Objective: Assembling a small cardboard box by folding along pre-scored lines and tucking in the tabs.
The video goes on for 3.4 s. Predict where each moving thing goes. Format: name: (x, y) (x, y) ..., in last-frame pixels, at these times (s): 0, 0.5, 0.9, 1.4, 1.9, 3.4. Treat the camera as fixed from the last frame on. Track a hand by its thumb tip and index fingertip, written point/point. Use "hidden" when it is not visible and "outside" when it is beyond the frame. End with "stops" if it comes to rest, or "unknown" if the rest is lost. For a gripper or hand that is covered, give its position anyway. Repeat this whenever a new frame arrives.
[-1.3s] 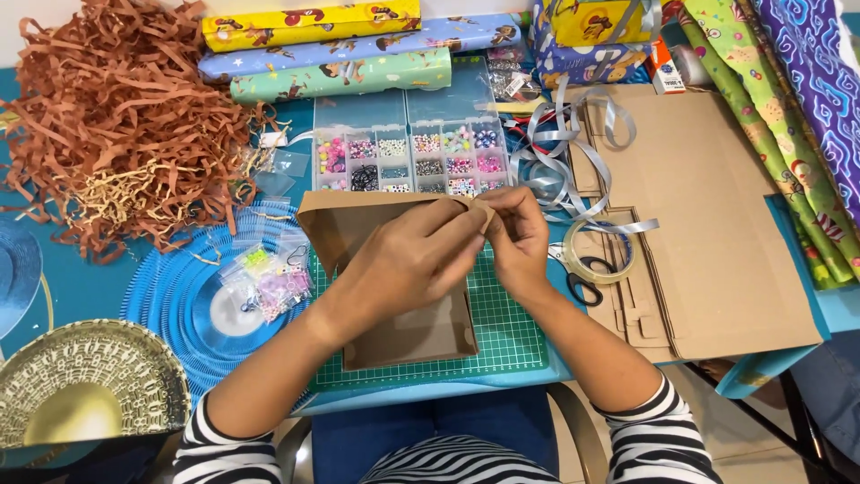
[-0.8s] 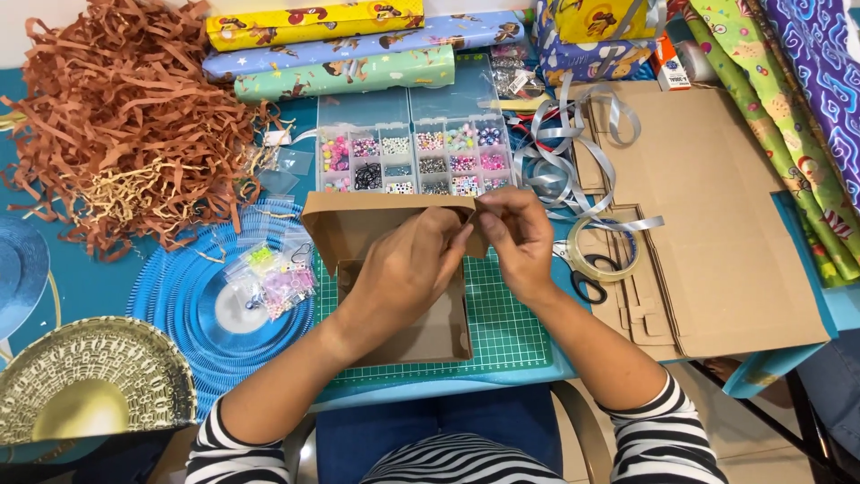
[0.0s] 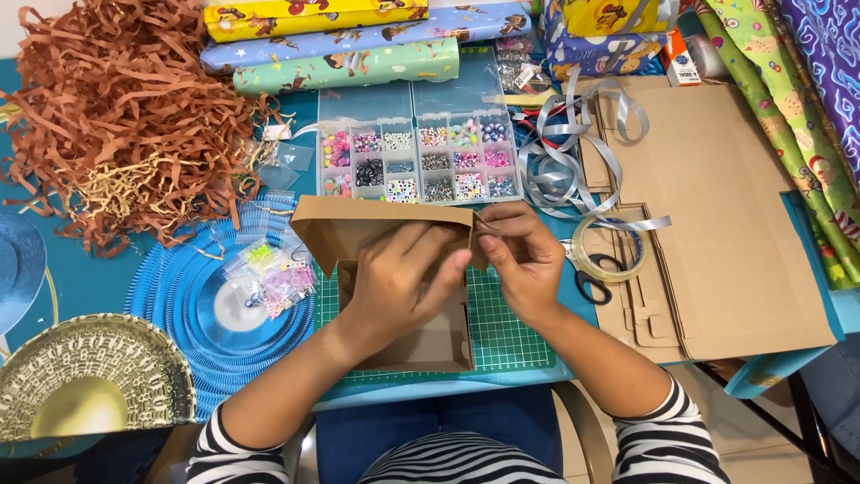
small brown cardboard box: (392, 280) (394, 278) (397, 279) (397, 279) (392, 279) (430, 245)
left hand: (472, 252)/(461, 238) (463, 240)/(462, 240) (471, 239)/(468, 230) (474, 248)/(470, 235) (466, 242)/(462, 227) (374, 209)/(323, 153)
right hand: (483, 233)/(482, 232) (491, 226)/(490, 224) (498, 229)/(494, 231) (489, 237)/(491, 241) (480, 243)/(488, 225) (511, 180)/(531, 166)

